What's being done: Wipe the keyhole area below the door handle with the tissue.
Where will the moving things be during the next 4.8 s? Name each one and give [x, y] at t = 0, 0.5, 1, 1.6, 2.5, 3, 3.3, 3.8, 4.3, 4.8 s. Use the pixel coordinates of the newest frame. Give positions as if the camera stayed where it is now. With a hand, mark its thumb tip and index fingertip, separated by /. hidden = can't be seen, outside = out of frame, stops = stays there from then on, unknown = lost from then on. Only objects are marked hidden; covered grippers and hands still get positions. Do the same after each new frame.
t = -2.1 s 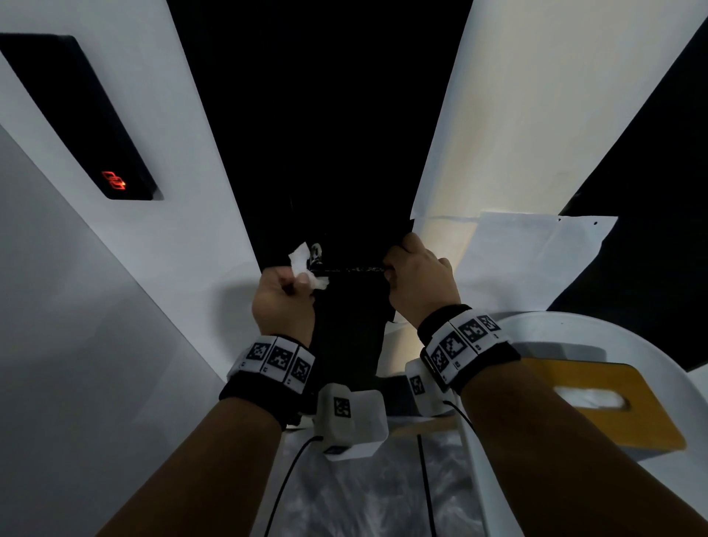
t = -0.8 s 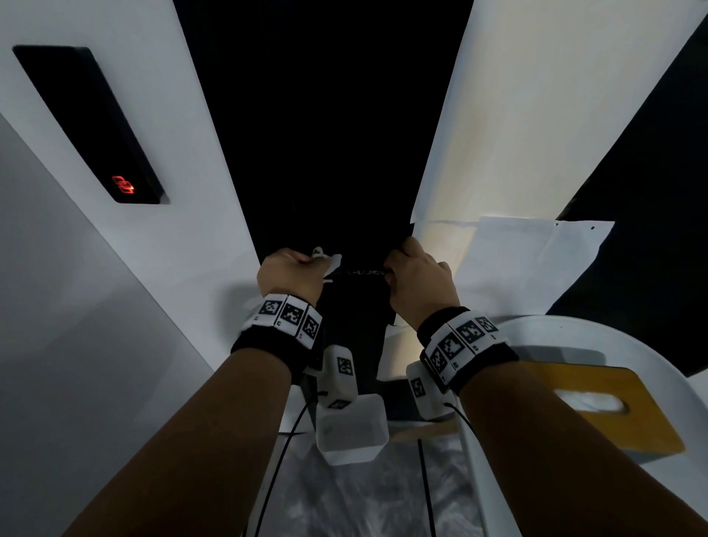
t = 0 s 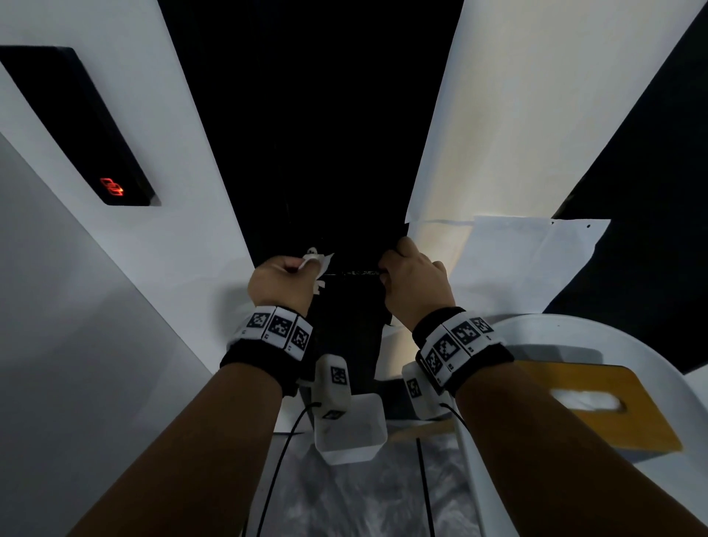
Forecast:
white tissue: [317, 264] [321, 257] [318, 252] [320, 249] [311, 252] [316, 260] [314, 260] [306, 249] [316, 248] [325, 249]
left hand: [314, 252]/[308, 263] [318, 252]/[315, 258] [312, 244]/[308, 257] [317, 238]/[312, 259] [301, 253]/[303, 250] [315, 250]/[313, 258] [308, 249]/[312, 259] [293, 245]/[300, 251] [306, 238]/[309, 240] [316, 238]/[318, 244]

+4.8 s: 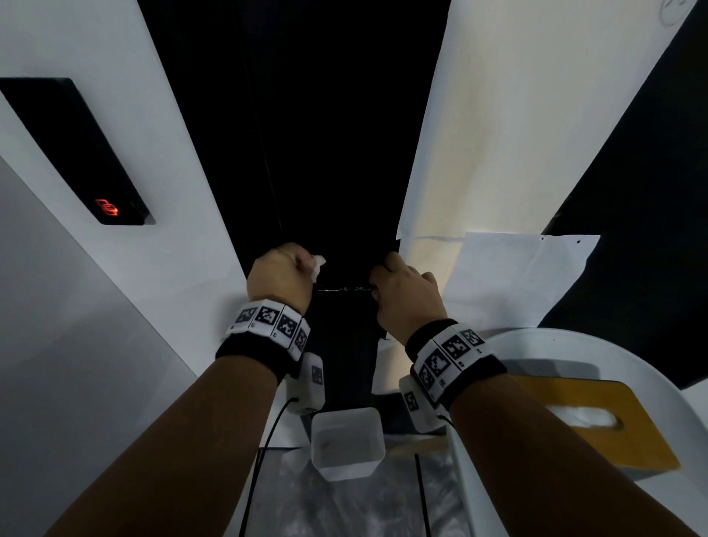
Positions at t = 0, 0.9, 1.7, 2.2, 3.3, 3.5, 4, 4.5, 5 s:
white tissue: [317, 265] [293, 275] [295, 269] [314, 262] [297, 268] [297, 262] [317, 263] [306, 278] [294, 294]
left hand: [309, 254]/[311, 260] [274, 275]/[286, 267] [298, 273]/[300, 267] [310, 255]/[313, 258] [289, 264]/[289, 264] [282, 255]/[286, 254] [303, 257]/[313, 263] [312, 270]/[326, 274] [279, 289]/[291, 280]

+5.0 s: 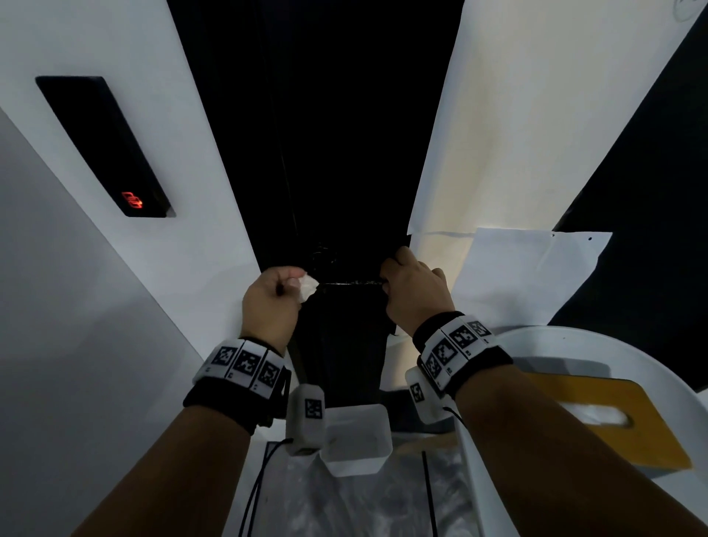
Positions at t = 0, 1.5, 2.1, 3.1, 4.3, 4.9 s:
white tissue: [306, 287] [312, 265] [315, 283] [325, 277] [309, 262] [322, 270]
left hand: [292, 282]/[304, 272] [309, 262]/[310, 255] [309, 275]/[317, 276] [319, 256]/[319, 265] [302, 261]/[313, 259] [302, 269]/[313, 263]

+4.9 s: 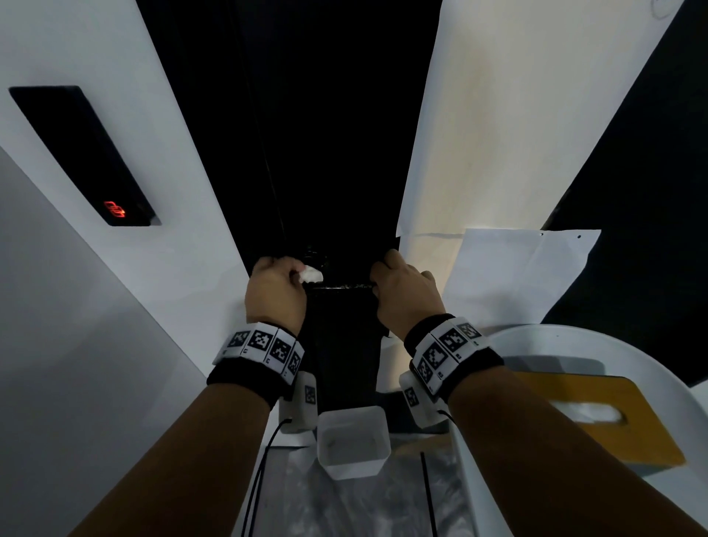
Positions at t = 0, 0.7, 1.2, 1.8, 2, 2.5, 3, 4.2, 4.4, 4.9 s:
white tissue: [311, 275] [312, 266] [307, 293] [302, 266] [299, 283] [314, 267] [313, 292] [309, 282] [331, 286] [316, 268]
left hand: [291, 274]/[302, 268] [302, 259]/[314, 261] [293, 281]/[308, 284] [293, 258]/[294, 255] [277, 272]/[290, 275] [307, 263]/[312, 265] [295, 290]/[311, 285] [302, 283]/[303, 281] [325, 293]/[327, 287] [306, 266]/[311, 264]

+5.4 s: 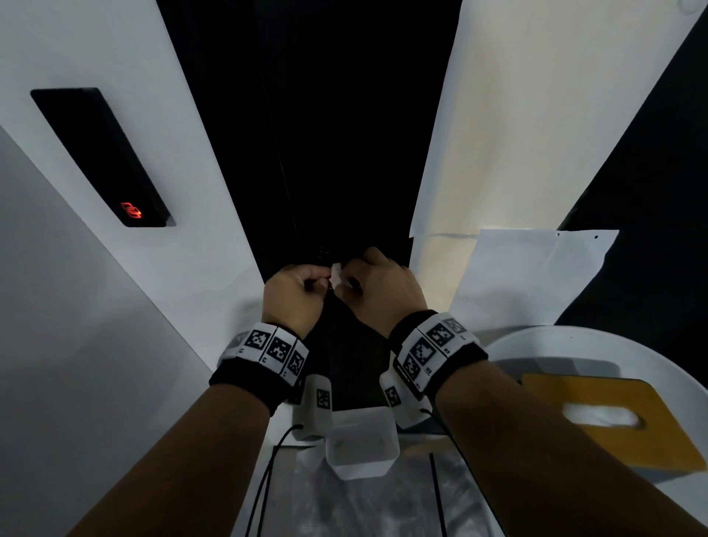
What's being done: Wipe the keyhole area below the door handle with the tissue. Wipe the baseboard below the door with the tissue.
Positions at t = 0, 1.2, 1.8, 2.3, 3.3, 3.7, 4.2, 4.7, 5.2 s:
white tissue: [335, 275] [385, 280] [389, 302] [343, 297] [364, 277] [347, 282] [351, 287] [351, 291] [367, 353]
left hand: [321, 280]/[332, 270] [321, 286]/[327, 278] [321, 285]/[326, 277] [318, 288]/[326, 276] [316, 288]/[326, 277] [317, 289]/[326, 279] [350, 287]/[347, 282] [349, 294]/[342, 289] [362, 353]/[358, 349]
right hand: [337, 285]/[347, 278] [396, 286]/[393, 287] [392, 298]/[400, 315] [338, 299]/[346, 302] [367, 290]/[368, 287] [357, 296]/[349, 281] [361, 286]/[369, 279] [366, 297]/[368, 292] [382, 349]/[380, 347]

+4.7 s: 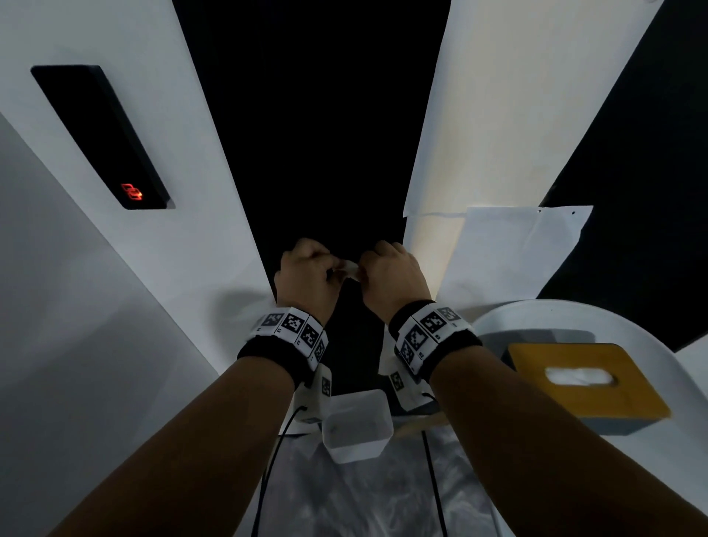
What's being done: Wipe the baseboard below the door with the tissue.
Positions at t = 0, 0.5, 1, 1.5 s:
white tissue: [350, 269] [366, 328] [364, 393] [354, 424]
left hand: [347, 273]/[341, 268] [361, 329]/[357, 326] [355, 391]/[357, 387] [344, 422]/[349, 419]
right hand: [364, 274]/[366, 270] [380, 324]/[378, 322] [374, 390]/[372, 388] [365, 421]/[362, 420]

